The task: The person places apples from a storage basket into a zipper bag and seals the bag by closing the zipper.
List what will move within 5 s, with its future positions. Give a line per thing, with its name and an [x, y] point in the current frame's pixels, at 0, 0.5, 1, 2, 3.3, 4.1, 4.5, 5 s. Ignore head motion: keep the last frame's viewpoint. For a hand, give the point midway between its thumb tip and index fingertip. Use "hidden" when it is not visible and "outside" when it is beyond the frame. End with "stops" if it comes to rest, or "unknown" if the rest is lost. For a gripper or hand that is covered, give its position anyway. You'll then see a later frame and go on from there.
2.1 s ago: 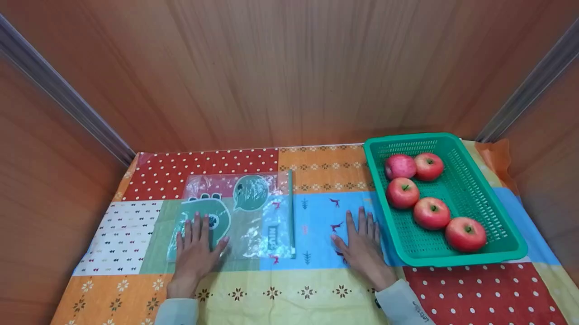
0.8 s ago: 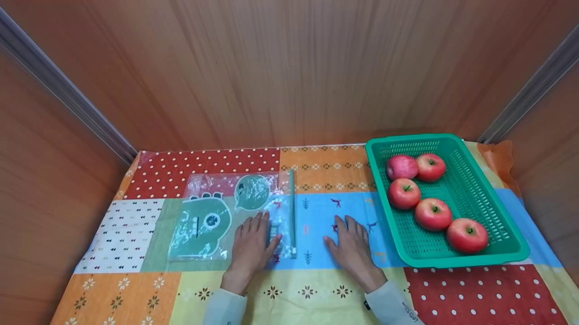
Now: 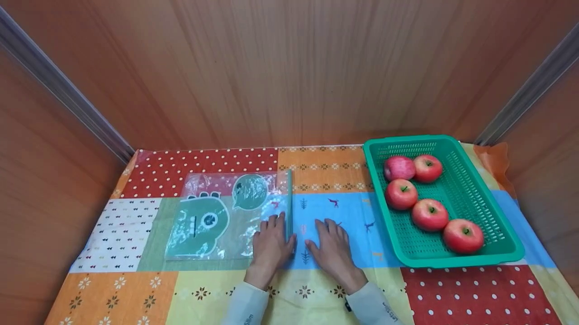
clear zipper bag with green dinosaur print: [233, 214] [233, 214] [234, 214] [244, 215] [248, 215] [251, 214] stops
right hand: [308, 231] [302, 233] [299, 232] [298, 223] [302, 224] [307, 226] [309, 226] [310, 223]

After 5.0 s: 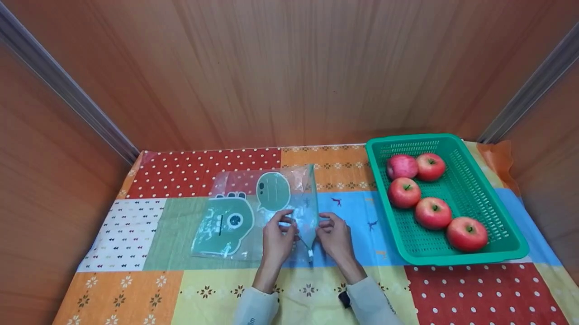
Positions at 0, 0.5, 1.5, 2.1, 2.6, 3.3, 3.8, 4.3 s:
right hand: [314, 222] [321, 215] [356, 205] [383, 199] [399, 191] [402, 186] [400, 188] [398, 191]

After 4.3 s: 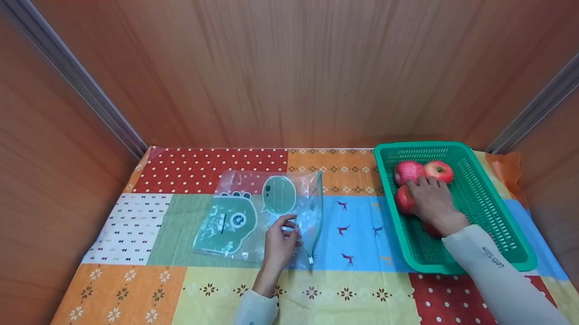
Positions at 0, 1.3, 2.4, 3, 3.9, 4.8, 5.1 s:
red apple: [410, 199] [409, 201] [408, 203] [408, 204] [409, 202] [410, 193] [400, 192]

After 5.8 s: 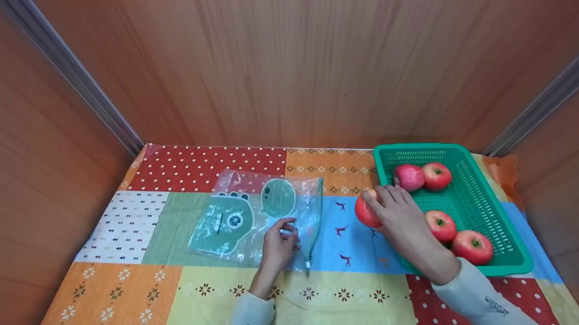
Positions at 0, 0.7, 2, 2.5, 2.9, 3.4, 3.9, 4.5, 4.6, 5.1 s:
red apple: [370, 209] [350, 222] [317, 225] [314, 223] [312, 221] [308, 219] [304, 217] [298, 214] stops
right hand: [366, 215] [344, 227] [310, 228] [307, 224] [304, 221] [303, 220] [303, 220] [298, 219] [299, 219] [311, 221]

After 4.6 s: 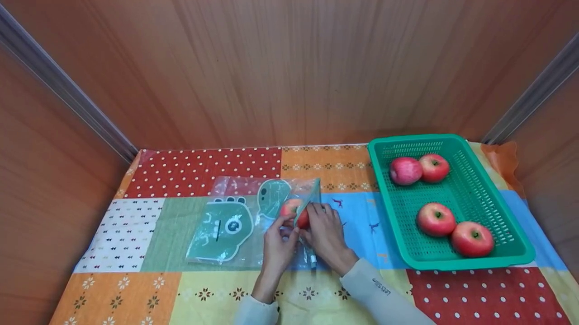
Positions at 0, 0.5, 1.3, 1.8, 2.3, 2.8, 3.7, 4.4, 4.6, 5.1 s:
right hand: [297, 219] [309, 220] [331, 220] [352, 217] [382, 208] [406, 202] [426, 205] [431, 219] [430, 221] [426, 217]

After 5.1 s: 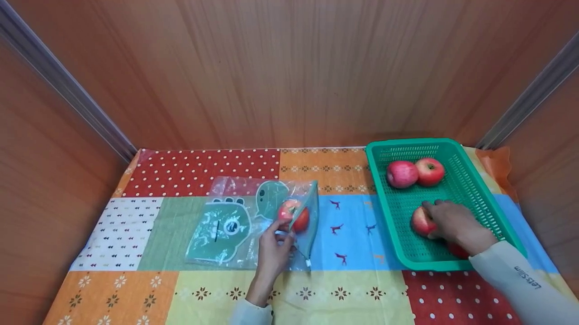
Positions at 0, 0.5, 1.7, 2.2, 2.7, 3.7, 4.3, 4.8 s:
red apple: [428, 221] [418, 223] [415, 222] [417, 217] [414, 205] [383, 203] [359, 215] [347, 220]
right hand: [422, 220] [411, 221] [407, 221] [410, 218] [409, 209] [381, 209] [355, 220] [343, 224]

